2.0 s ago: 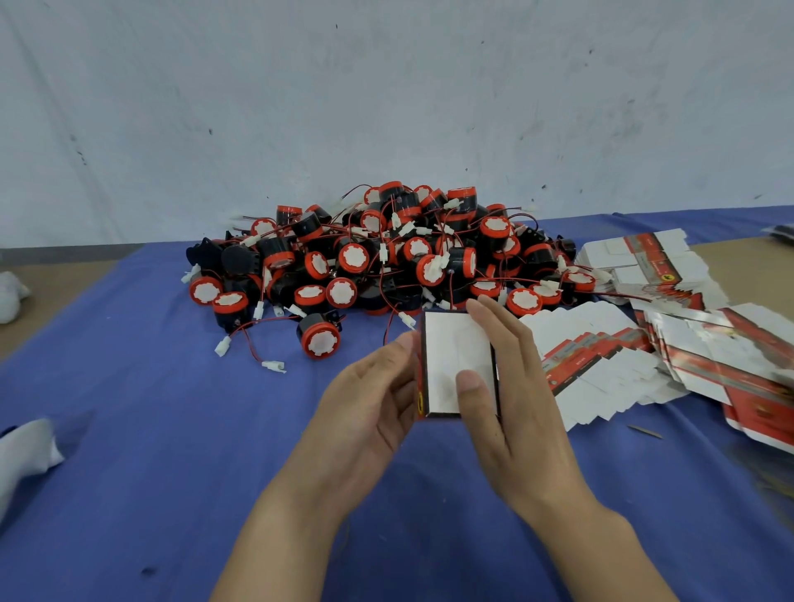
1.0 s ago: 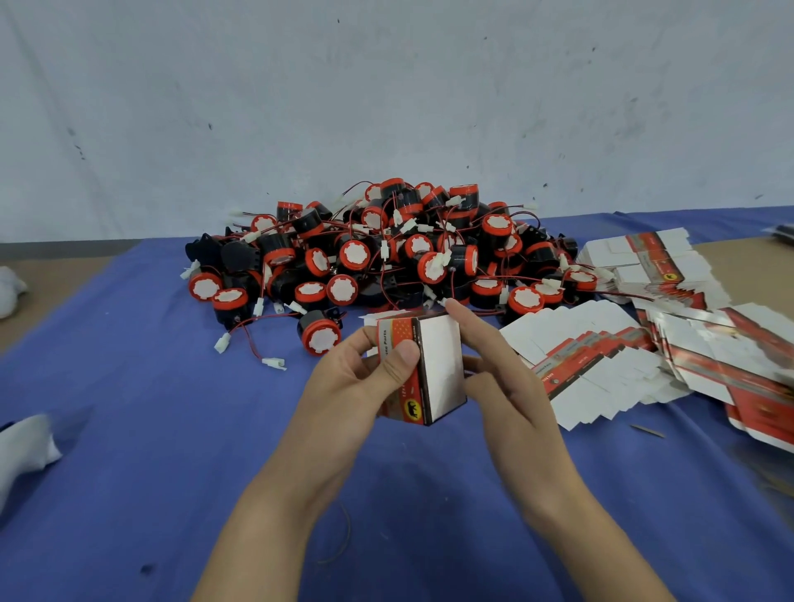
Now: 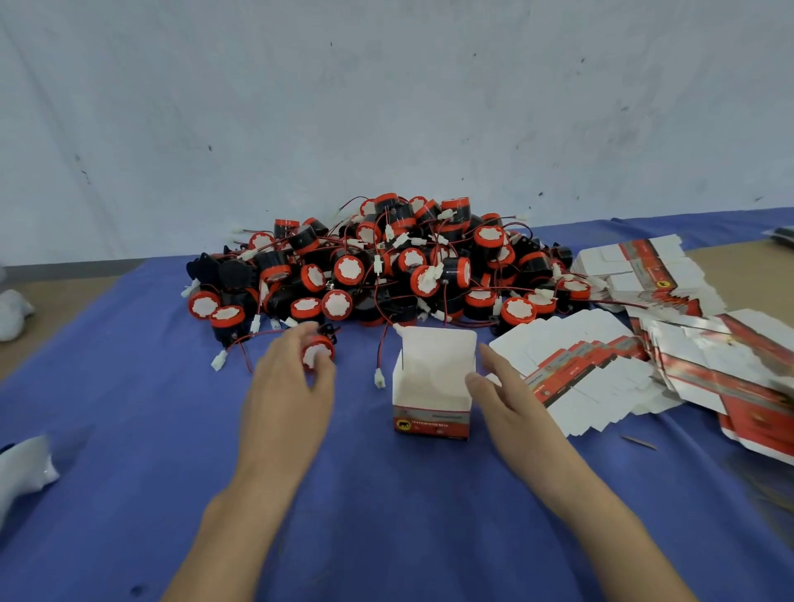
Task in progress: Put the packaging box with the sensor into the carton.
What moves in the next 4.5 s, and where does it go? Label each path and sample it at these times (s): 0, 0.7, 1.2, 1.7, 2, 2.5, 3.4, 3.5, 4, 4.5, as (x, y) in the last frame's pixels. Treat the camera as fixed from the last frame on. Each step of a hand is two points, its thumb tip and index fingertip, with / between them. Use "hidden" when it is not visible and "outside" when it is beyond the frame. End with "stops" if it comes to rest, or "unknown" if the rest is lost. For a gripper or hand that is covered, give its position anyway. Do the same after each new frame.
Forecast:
red and black round sensor: (318, 350) (313, 292) (431, 336) (435, 365) (436, 370) (416, 377) (443, 311) (453, 306) (356, 293) (395, 337)
left hand: (324, 346)/(319, 323) (305, 309)/(302, 307) (380, 351)/(379, 281) (413, 362)/(411, 327) (405, 360)/(406, 348) (410, 341)/(408, 337) (407, 326)/(411, 300) (440, 328)/(432, 310) (329, 295)/(335, 291) (373, 322)/(368, 335)
right hand: (470, 369)/(469, 348) (492, 324)/(476, 290) (422, 348)/(424, 278) (442, 391)/(407, 318) (440, 395)/(413, 334) (407, 404)/(394, 316) (452, 314)/(465, 291) (458, 300)/(475, 290) (507, 298)/(503, 264) (427, 423)/(462, 342)

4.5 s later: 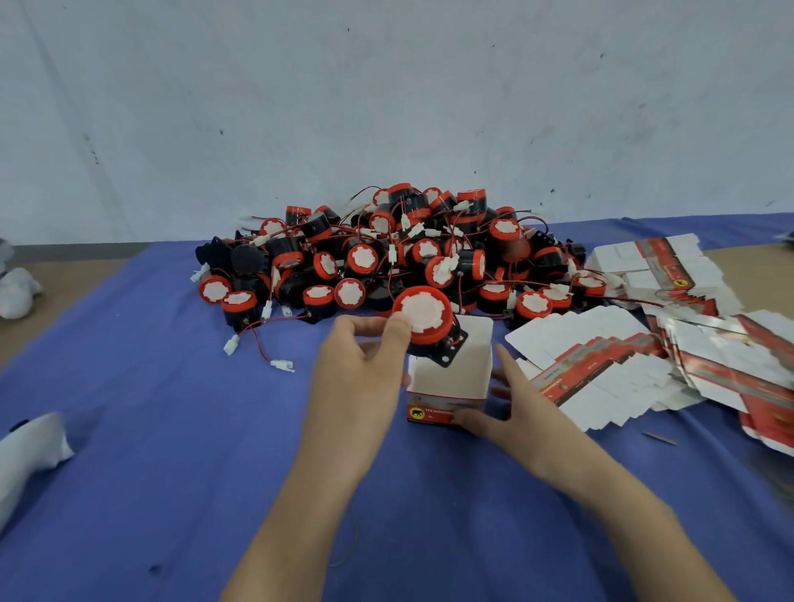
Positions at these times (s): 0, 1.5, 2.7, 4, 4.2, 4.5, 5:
red and white packaging box: (448, 387) (467, 375) (466, 374) (450, 390) (448, 389) (444, 390) (441, 386)
red and black round sensor: (426, 321) (467, 383) (461, 385) (449, 397) (447, 397) (451, 397) (442, 394)
left hand: (399, 307)/(393, 321) (452, 390)/(438, 412) (415, 406)/(425, 376) (408, 366)/(419, 362) (413, 362)/(423, 370) (415, 390)/(428, 388) (415, 397)/(428, 373)
right hand: (447, 413)/(481, 333) (459, 371)/(464, 352) (457, 377)/(476, 365) (418, 400)/(470, 340) (415, 399)/(467, 343) (440, 389)/(446, 353) (437, 392)/(448, 361)

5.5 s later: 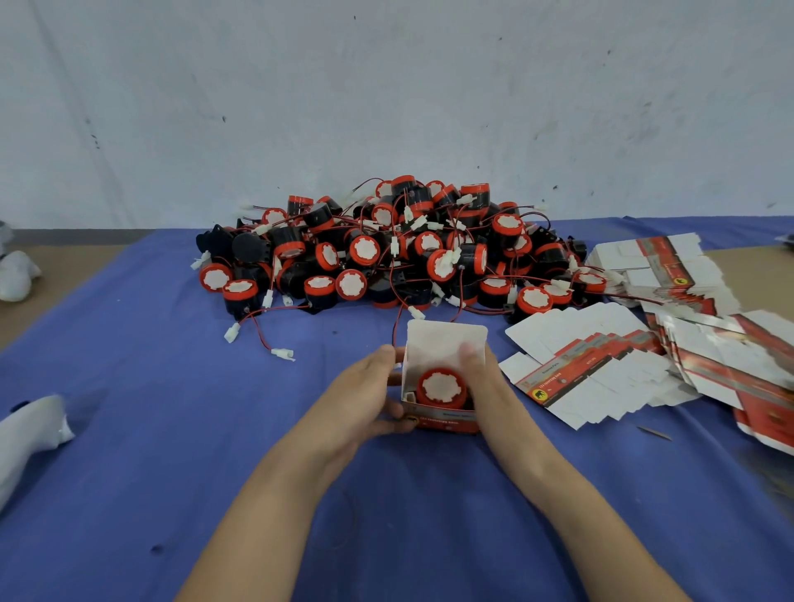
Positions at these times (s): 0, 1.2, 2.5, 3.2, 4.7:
red and white packaging box: (443, 382) (448, 397) (444, 411) stops
left hand: (393, 348)/(422, 354) (420, 373)/(436, 353) (442, 406)/(455, 399) (429, 422)/(462, 395) (417, 425)/(424, 414)
right hand: (458, 346)/(433, 346) (463, 398)/(446, 359) (469, 401)/(452, 392) (473, 428)/(452, 400) (468, 423)/(449, 416)

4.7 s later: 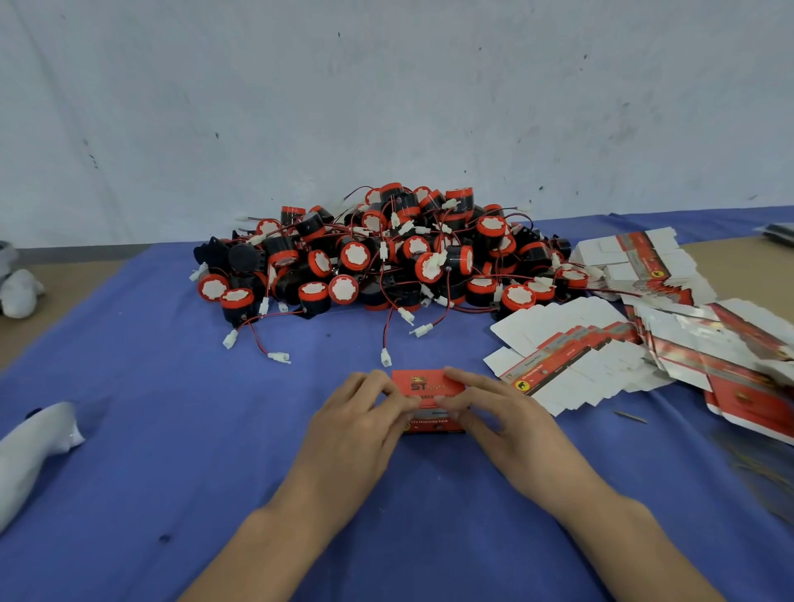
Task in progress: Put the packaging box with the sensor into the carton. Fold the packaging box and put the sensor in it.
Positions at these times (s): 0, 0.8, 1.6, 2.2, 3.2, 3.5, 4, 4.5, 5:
red and white packaging box: (427, 400) (404, 386) hidden hidden hidden hidden hidden hidden hidden
red and white packaging box: (550, 353) (550, 353) (550, 353) (550, 353) (422, 404) (427, 409) (386, 379) (399, 413) (386, 410)
left hand: (405, 417)/(410, 407) (374, 350)/(392, 365) unknown
right hand: (453, 414)/(434, 408) (428, 358)/(402, 374) unknown

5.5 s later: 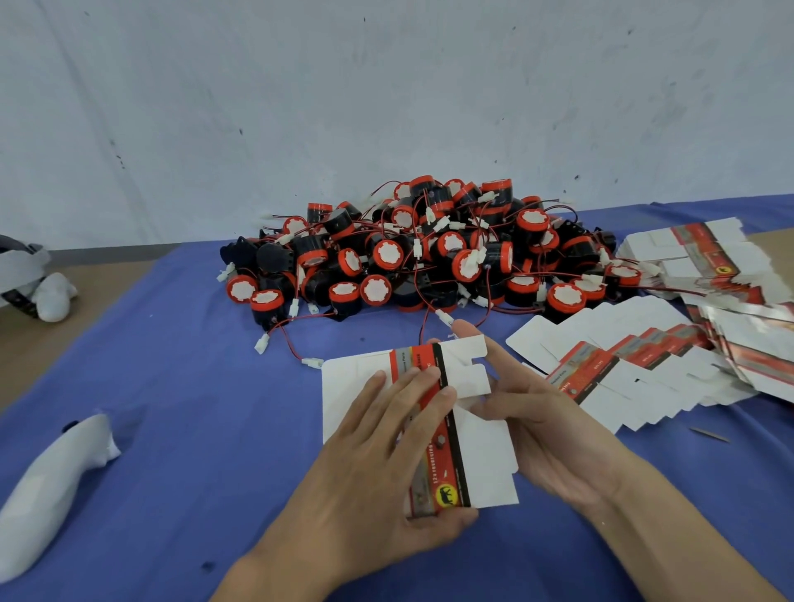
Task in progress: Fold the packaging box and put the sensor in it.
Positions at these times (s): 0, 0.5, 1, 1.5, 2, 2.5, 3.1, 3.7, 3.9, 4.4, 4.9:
red and white packaging box: (426, 425) (420, 425) (417, 416) (388, 361) (428, 395) (452, 416) (459, 414) (444, 430) (445, 431) (440, 433) (411, 400)
left hand: (476, 504)/(448, 386) (468, 511)/(446, 393) (447, 451)/(409, 350) (388, 368)/(339, 279) (431, 390)/(377, 310) (436, 434)/(433, 339) (414, 354)/(428, 338) (443, 400)/(448, 376) (448, 403)/(454, 374) (450, 403)/(442, 353) (404, 385)/(423, 382)
right hand: (468, 410)/(448, 326) (456, 409)/(449, 331) (452, 442)/(422, 369) (437, 334)/(422, 279) (451, 374)/(428, 321) (449, 402)/(445, 378) (463, 418)/(445, 365) (430, 448)/(447, 341) (428, 445)/(440, 349) (420, 447)/(421, 372) (440, 427)/(442, 336)

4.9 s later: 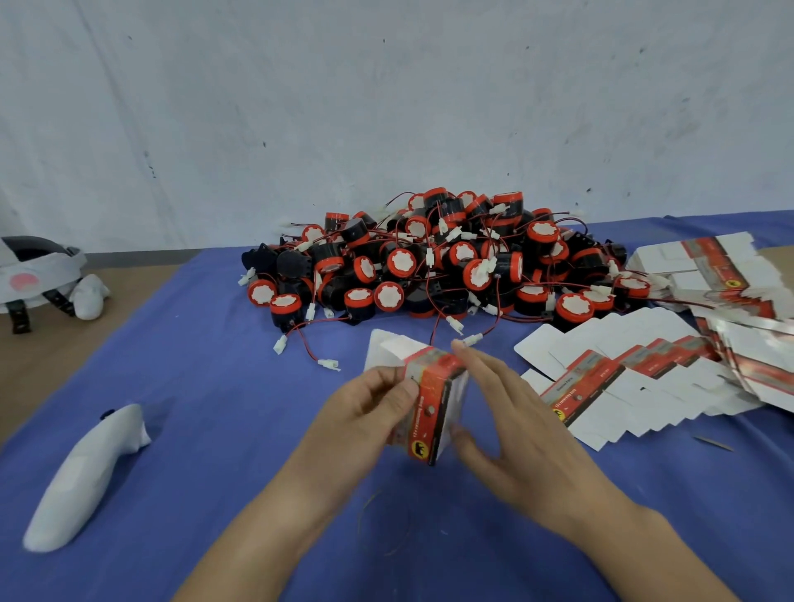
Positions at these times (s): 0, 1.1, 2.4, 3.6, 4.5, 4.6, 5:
red and white packaging box: (422, 397) (497, 398) stops
red and black round sensor: hidden hidden (348, 427) (490, 314) (448, 302) (431, 292) (442, 337)
left hand: (416, 383)/(433, 381) (438, 383)/(450, 354) (358, 239)/(373, 238) (451, 335)/(458, 324) (429, 310)/(416, 273) (407, 298)/(402, 273) (416, 325)/(419, 313)
right hand: (448, 424)/(451, 337) (567, 359)/(547, 311) (373, 439)/(374, 357) (523, 297)/(465, 300) (472, 308)/(403, 322) (472, 307)/(424, 317) (545, 337)/(558, 293)

